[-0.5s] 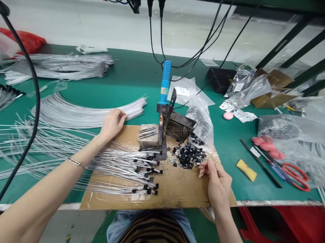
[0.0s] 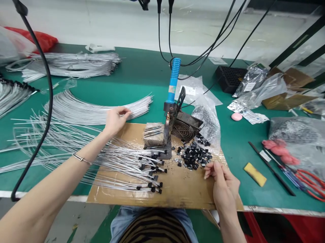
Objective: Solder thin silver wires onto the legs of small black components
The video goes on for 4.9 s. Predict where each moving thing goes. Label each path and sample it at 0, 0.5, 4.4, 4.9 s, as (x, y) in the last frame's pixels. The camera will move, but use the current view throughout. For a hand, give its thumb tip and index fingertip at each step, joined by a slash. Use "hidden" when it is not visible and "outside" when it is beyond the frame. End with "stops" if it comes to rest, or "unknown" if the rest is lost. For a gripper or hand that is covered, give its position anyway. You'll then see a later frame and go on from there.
thin silver-white wire pair: (114, 115) (121, 121) hidden hidden
left hand: (133, 111)/(130, 112) (124, 121)/(120, 123) unknown
right hand: (215, 162)/(207, 166) (223, 163)/(210, 167) (235, 162)/(200, 158) (233, 162)/(197, 159)

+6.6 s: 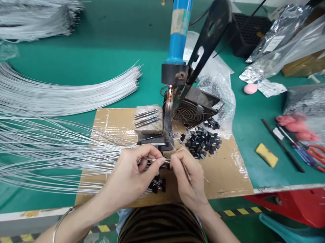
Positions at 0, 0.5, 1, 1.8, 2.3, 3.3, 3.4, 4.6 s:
left hand: (161, 158)/(159, 165) (160, 155)/(158, 160) (158, 154)/(156, 162) (160, 155)/(158, 163) (158, 155)/(158, 161) stops
right hand: (175, 157)/(175, 171) (172, 156)/(164, 153) (167, 157)/(162, 157) (170, 156)/(164, 159) (169, 154)/(163, 160) (168, 155)/(163, 156) (167, 155)/(163, 155) (169, 155)/(165, 158)

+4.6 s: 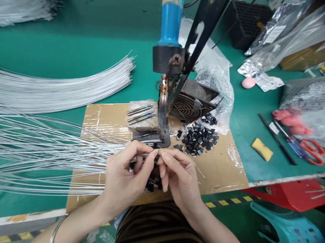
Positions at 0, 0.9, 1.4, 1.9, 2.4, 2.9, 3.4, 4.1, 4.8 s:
thin silver-white wire pair: (143, 155) (144, 151) (143, 151) (144, 155) (145, 155) (145, 153) (142, 148) (142, 143) (141, 143)
small black component: hidden (177, 147) (181, 149) (168, 152) (162, 154) (161, 150) (160, 144) (161, 142) (161, 141)
strand of solder wire: (188, 164) (201, 166) (208, 167) (194, 166) (191, 168) (185, 156) (184, 166) (188, 165) (188, 165)
left hand: (153, 152)/(153, 158) (152, 151)/(152, 152) (151, 150)/(152, 154) (156, 154)/(157, 156) (157, 156)/(160, 159) (159, 153)/(159, 155) (156, 147)/(155, 150) (155, 140)/(155, 143) (156, 139)/(156, 142)
right hand: (164, 154)/(160, 156) (179, 147)/(178, 142) (182, 148)/(182, 147) (169, 150)/(167, 149) (166, 153)/(162, 150) (185, 151)/(173, 139) (177, 154)/(176, 162) (174, 150)/(176, 158) (174, 150)/(176, 158)

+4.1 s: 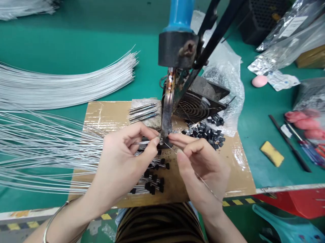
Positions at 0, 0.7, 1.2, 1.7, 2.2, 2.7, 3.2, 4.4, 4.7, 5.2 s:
strand of solder wire: (193, 170) (194, 170) (193, 170) (192, 172) (188, 177) (188, 177) stops
right hand: (178, 152)/(180, 162) (178, 152)/(180, 162) (177, 153)/(180, 160) (176, 155)/(180, 161) (173, 158)/(174, 163) (172, 158)/(174, 162) (172, 158)/(174, 161) (171, 156)/(172, 159) stops

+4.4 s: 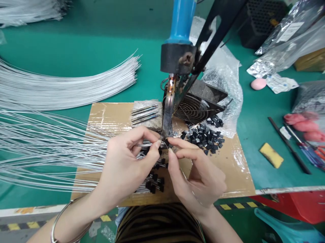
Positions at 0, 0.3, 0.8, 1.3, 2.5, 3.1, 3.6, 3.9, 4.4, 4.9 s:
thin silver-white wire pair: (145, 146) (145, 146) (145, 146) (145, 145) (145, 146) (145, 146) (144, 147) (127, 142) hidden hidden
small black component: (165, 144) (165, 144) (165, 144) (164, 144) (165, 144) (164, 144) (164, 145) (147, 140) hidden hidden
strand of solder wire: (185, 175) (185, 176) (185, 176) (184, 176) (185, 177) (184, 177) (186, 177) (234, 154) stops
left hand: (159, 143)/(160, 146) (158, 144)/(160, 148) (158, 144)/(159, 148) (158, 143)/(159, 146) (158, 143)/(159, 147) (158, 144)/(160, 149) (157, 145)/(158, 150) (138, 146)/(144, 148) (108, 97)/(108, 95) (98, 83)/(98, 84)
right hand: (171, 155)/(173, 158) (172, 155)/(172, 157) (171, 155)/(172, 157) (171, 155)/(171, 157) (171, 155)/(170, 157) (171, 154)/(169, 156) (169, 156)/(170, 159) (242, 147)/(222, 146) (259, 150)/(231, 143) (244, 145)/(229, 148)

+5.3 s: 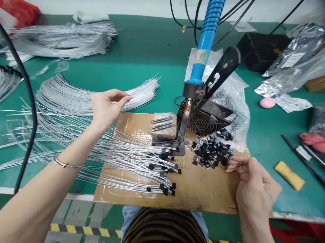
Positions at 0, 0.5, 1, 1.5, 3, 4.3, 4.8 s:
strand of solder wire: (235, 172) (223, 177) (208, 183) (208, 184) (202, 172) stops
thin silver-white wire pair: (118, 102) (112, 106) (149, 164) (154, 165) (162, 158) stops
left hand: (131, 97)/(130, 98) (125, 102)/(122, 106) (152, 162)/(150, 170) (158, 165)/(155, 171) (172, 160)/(170, 165) (172, 159)/(171, 165) (170, 157)/(169, 160)
right hand: (252, 159)/(236, 159) (261, 162)/(239, 164) (182, 170)/(183, 181) (179, 171)/(183, 181) (181, 162)/(177, 160) (183, 160)/(178, 162) (181, 160)/(177, 158)

